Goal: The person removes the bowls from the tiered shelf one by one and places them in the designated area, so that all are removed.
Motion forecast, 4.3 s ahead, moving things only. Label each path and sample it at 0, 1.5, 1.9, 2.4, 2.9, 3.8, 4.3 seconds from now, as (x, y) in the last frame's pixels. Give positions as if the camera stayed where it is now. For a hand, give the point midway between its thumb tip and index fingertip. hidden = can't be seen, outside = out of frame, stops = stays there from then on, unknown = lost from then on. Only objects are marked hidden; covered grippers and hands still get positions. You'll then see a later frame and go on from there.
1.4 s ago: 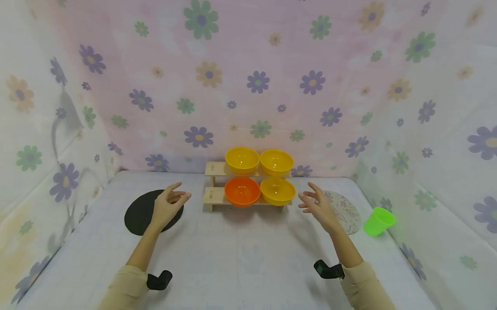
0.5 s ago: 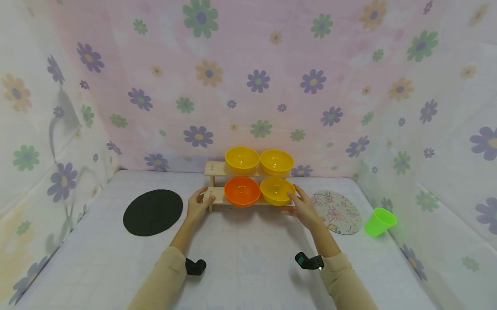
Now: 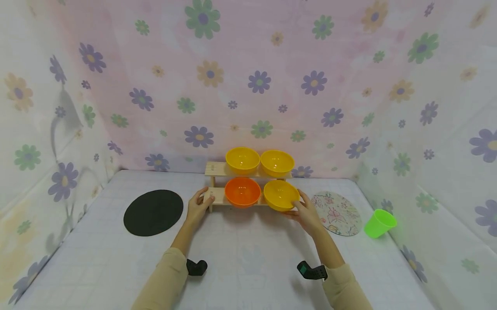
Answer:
yellow plastic bowl: (281, 195) (234, 240) (225, 243) (221, 245) stops
right hand: (300, 195) (250, 236) (241, 239) (237, 240) (261, 209) (258, 189) (264, 195)

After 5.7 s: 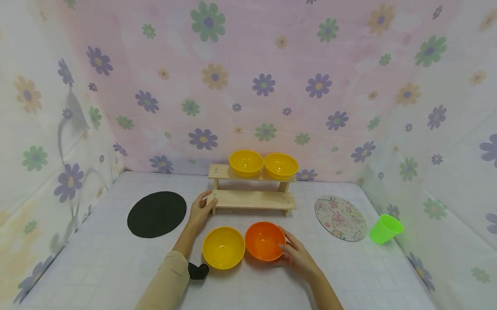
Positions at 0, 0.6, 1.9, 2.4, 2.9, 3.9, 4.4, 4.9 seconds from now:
yellow plastic bowl: (281, 166) (281, 166) (281, 166) (281, 166) (281, 166) (282, 169) (286, 179) (293, 188)
right hand: (283, 237) (283, 240) (304, 196) (306, 177) (304, 169) (297, 168) (303, 176) (311, 186)

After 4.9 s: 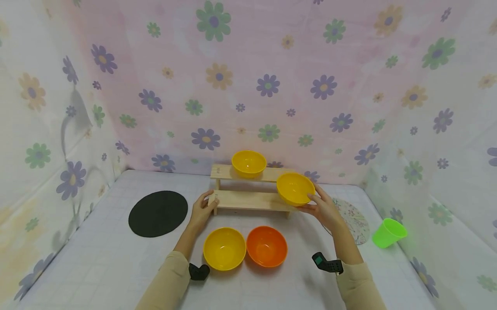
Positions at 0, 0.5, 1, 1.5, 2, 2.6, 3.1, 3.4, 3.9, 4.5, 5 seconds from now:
yellow plastic bowl: (296, 189) (301, 202) (305, 213) (307, 223) (308, 234) (306, 241) (305, 242) stops
right hand: (314, 188) (317, 200) (322, 211) (324, 221) (325, 231) (324, 237) (323, 240) (323, 236) (323, 201) (285, 171) (272, 163)

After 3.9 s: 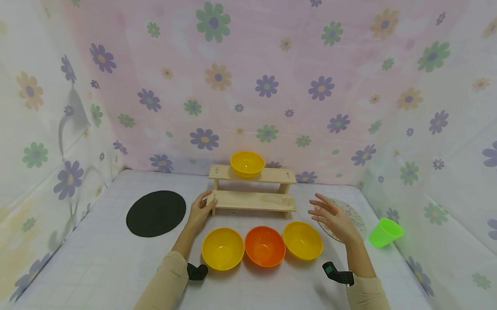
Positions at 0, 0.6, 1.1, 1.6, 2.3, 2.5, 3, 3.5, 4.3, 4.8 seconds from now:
yellow plastic bowl: (248, 164) (248, 164) (248, 164) (247, 165) (253, 170) (259, 175) (278, 191) (299, 207) (333, 225) (341, 233)
right hand: (321, 201) (283, 171) (270, 164) (265, 162) (271, 168) (278, 173) (297, 188) (319, 204) (354, 223) (361, 232)

